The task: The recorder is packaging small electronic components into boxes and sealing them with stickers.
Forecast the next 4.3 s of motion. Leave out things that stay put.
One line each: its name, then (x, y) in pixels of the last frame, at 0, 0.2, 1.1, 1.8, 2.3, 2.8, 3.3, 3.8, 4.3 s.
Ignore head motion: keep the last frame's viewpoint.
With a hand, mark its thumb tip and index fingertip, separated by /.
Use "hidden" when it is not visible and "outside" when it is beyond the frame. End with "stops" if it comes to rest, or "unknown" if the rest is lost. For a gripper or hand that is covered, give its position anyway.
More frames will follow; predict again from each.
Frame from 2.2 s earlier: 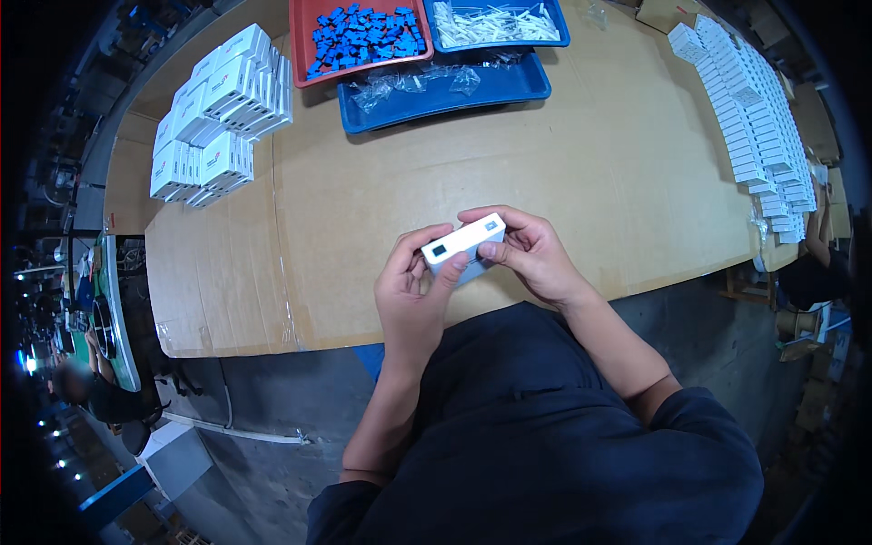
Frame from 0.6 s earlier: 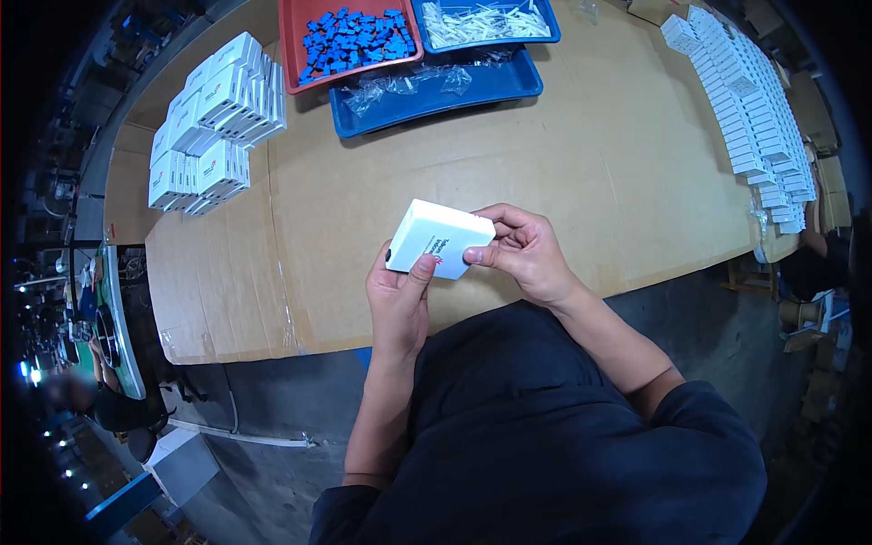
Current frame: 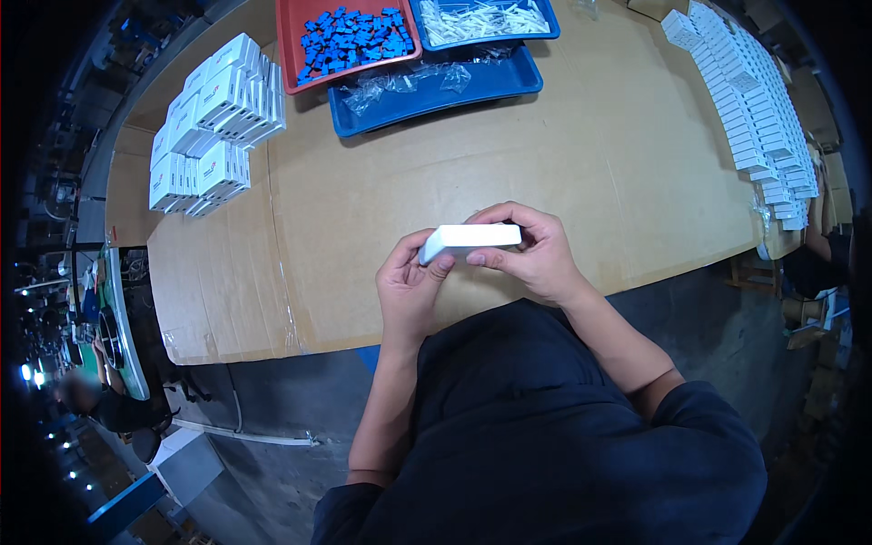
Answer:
white plastic box with logo: (467, 241) (462, 241) (475, 253) (447, 221) (539, 202) (691, 177) (754, 105) (743, 91) (747, 96)
left hand: (450, 257)/(436, 224) (437, 256)/(429, 231) (484, 282)/(441, 214) (449, 247)/(430, 220) (481, 281)/(457, 228) (464, 259)/(459, 237) (451, 257)/(451, 250) stops
right hand: (473, 256)/(470, 223) (474, 260)/(465, 227) (486, 210)/(468, 226) (452, 258)/(468, 193) (527, 242)/(547, 166) (675, 188)/(709, 170) (737, 95)/(764, 108) (726, 83)/(746, 94) (728, 86)/(746, 98)

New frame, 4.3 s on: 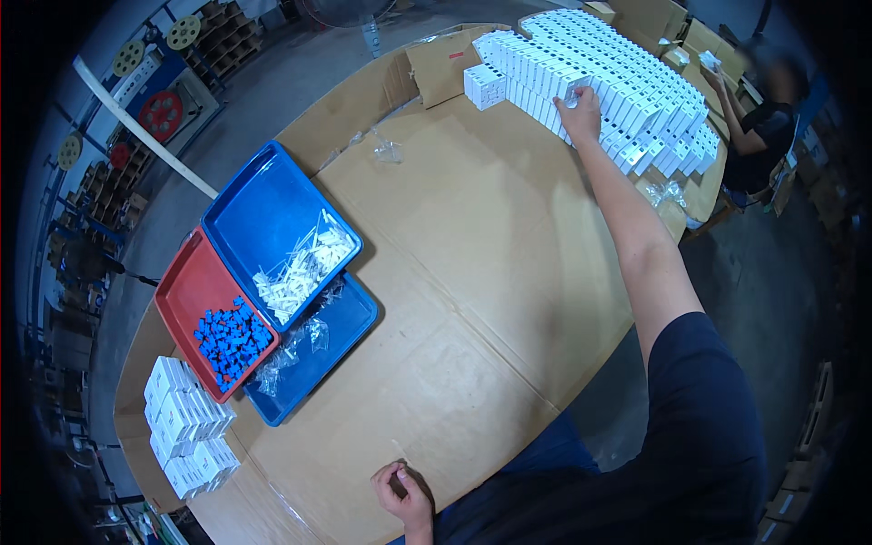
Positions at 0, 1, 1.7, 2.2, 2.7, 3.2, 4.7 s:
white plastic box with logo: hidden (153, 396) (153, 396) (153, 396) (153, 394) (122, 407) (362, 488)
left hand: (400, 473)/(397, 469) (359, 482)/(342, 473) (277, 524)/(273, 521) (279, 524)/(276, 524) (279, 524)/(274, 524) (278, 522)/(275, 521) (359, 474)/(347, 440)
right hand: (553, 101)/(577, 92) (460, 403)/(478, 403) (171, 390)/(173, 376) (153, 382)/(156, 358) (154, 382)/(159, 357) (122, 388)/(124, 374) (383, 455)/(368, 431)

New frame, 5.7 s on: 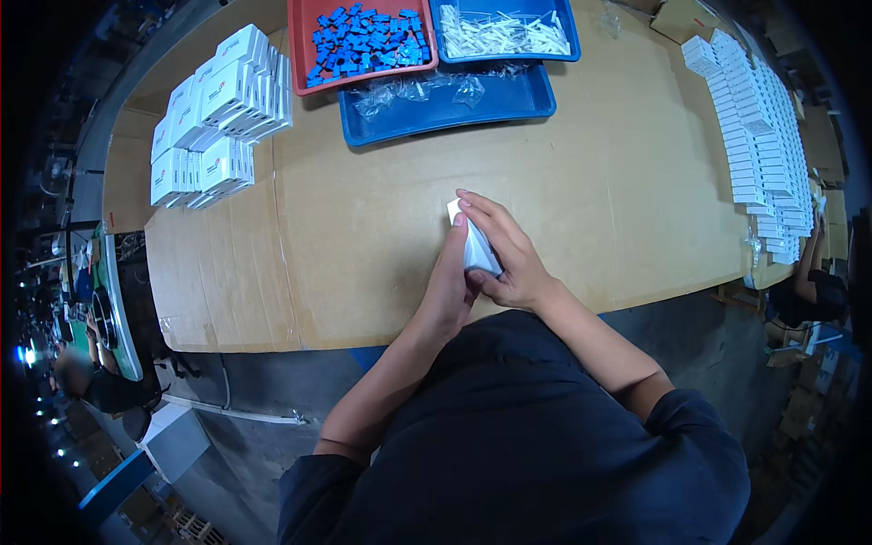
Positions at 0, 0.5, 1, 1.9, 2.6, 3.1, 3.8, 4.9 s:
white plastic box with logo: (473, 241) (471, 244) (467, 245) (467, 247) (435, 220) (429, 222) (436, 230) (427, 236)
left hand: (457, 219)/(486, 223) (448, 227)/(480, 225) (450, 230)/(478, 230) (450, 233)/(478, 234) (429, 222)/(419, 185) (418, 233)/(412, 186) (426, 258)/(416, 197) (449, 267)/(405, 189)
right hand: (465, 272)/(465, 207) (467, 280)/(463, 214) (469, 283)/(460, 215) (477, 282)/(462, 218) (449, 261)/(446, 212) (453, 260)/(442, 213) (458, 270)/(450, 221) (436, 245)/(427, 207)

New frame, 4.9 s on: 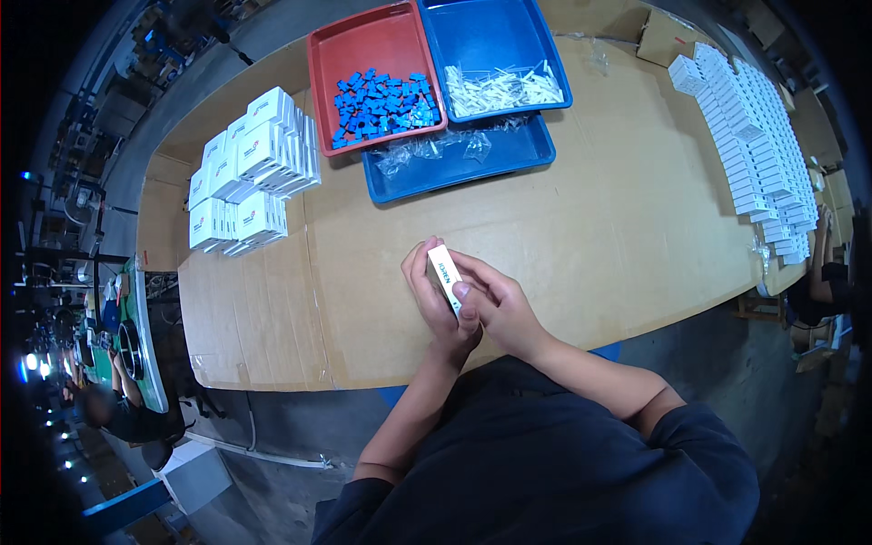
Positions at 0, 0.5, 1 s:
left hand: (467, 305)/(426, 240) (446, 318)/(431, 254) (457, 304)/(423, 235)

